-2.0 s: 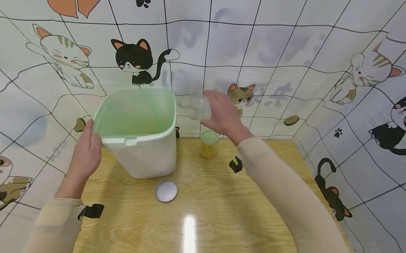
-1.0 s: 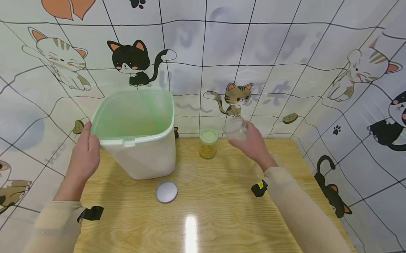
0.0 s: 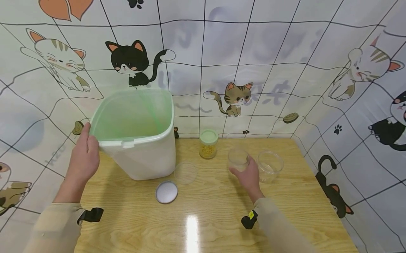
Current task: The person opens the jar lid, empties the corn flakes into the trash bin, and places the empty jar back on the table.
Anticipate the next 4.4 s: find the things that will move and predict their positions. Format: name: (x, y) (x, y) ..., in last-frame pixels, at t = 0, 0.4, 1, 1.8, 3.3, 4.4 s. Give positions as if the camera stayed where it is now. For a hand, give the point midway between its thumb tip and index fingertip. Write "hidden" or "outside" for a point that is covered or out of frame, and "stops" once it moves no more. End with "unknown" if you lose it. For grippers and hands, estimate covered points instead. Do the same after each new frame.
small clear jar: (238, 162) (242, 167) stops
glass corn flake jar: (208, 147) (208, 147) (208, 147) (208, 147) (208, 146) (207, 155)
green jar lid: (209, 136) (209, 136) (209, 136) (209, 136) (208, 137) (208, 145)
right hand: (241, 161) (245, 166) (249, 167) (237, 155) (210, 149) (209, 157)

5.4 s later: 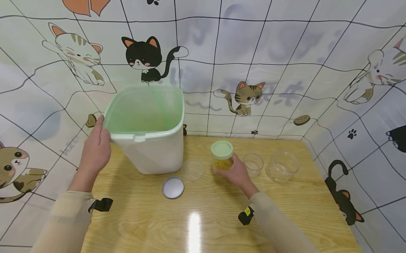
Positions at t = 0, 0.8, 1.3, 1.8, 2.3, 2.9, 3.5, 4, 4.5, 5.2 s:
glass corn flake jar: (223, 160) (224, 169) (224, 175) (221, 180) stops
green jar lid: (222, 150) (223, 158) (220, 165) (215, 170) (213, 174) stops
left hand: (102, 120) (111, 152) (155, 180) (197, 174) (214, 174) (218, 173) (218, 170) (217, 169) (216, 175) (217, 175)
right hand: (223, 162) (225, 172) (224, 177) (222, 182) stops

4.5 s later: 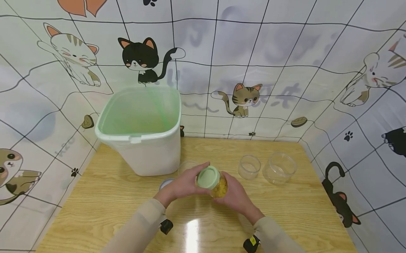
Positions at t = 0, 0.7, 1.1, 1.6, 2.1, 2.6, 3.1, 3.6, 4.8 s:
green jar lid: (208, 178) (210, 176) (208, 177) (209, 176) (208, 179) (209, 177) (207, 180) (207, 178) (198, 175)
left hand: (213, 176) (214, 177) (213, 178) (214, 177) (214, 180) (213, 178) (212, 180) (213, 178) (203, 174)

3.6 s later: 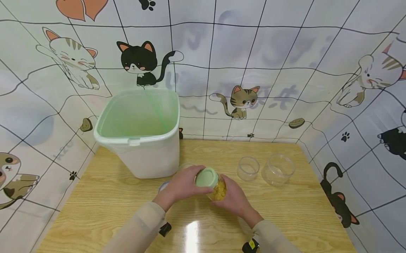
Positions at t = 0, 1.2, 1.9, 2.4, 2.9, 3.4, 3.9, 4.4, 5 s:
glass corn flake jar: (216, 188) (217, 187) (219, 187) (218, 187) (218, 187) (219, 187) (217, 186) (216, 182) (211, 165)
green jar lid: (206, 179) (197, 176) (173, 182) (157, 189) (148, 195) stops
left hand: (212, 179) (202, 176) (179, 183) (160, 188) (150, 194) (146, 193) (147, 196) (132, 185) (93, 139)
right hand: (216, 190) (220, 190) (223, 189) (222, 190) (223, 190) (223, 191) (222, 190) (221, 185) (217, 167)

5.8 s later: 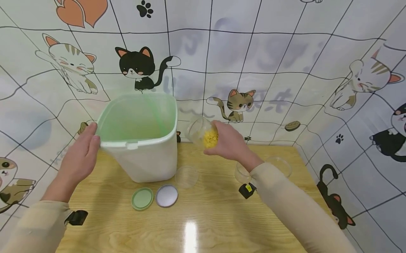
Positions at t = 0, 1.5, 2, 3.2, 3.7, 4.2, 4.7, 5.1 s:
glass corn flake jar: (204, 134) (184, 102) (179, 103) (174, 104) (172, 104) stops
right hand: (209, 140) (196, 101) (191, 100) (187, 98) (185, 98) stops

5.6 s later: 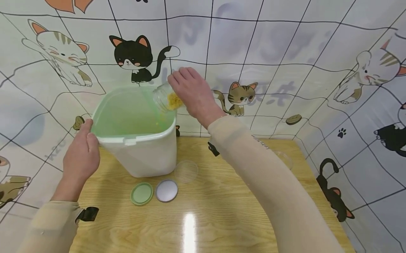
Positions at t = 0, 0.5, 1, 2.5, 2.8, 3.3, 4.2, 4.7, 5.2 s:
glass corn flake jar: (169, 96) (170, 97) (166, 95) (160, 99) (159, 98) (161, 95) (185, 93) (207, 104) (215, 120)
right hand: (185, 88) (184, 89) (181, 86) (173, 88) (170, 87) (173, 86) (200, 91) (215, 107) (220, 125)

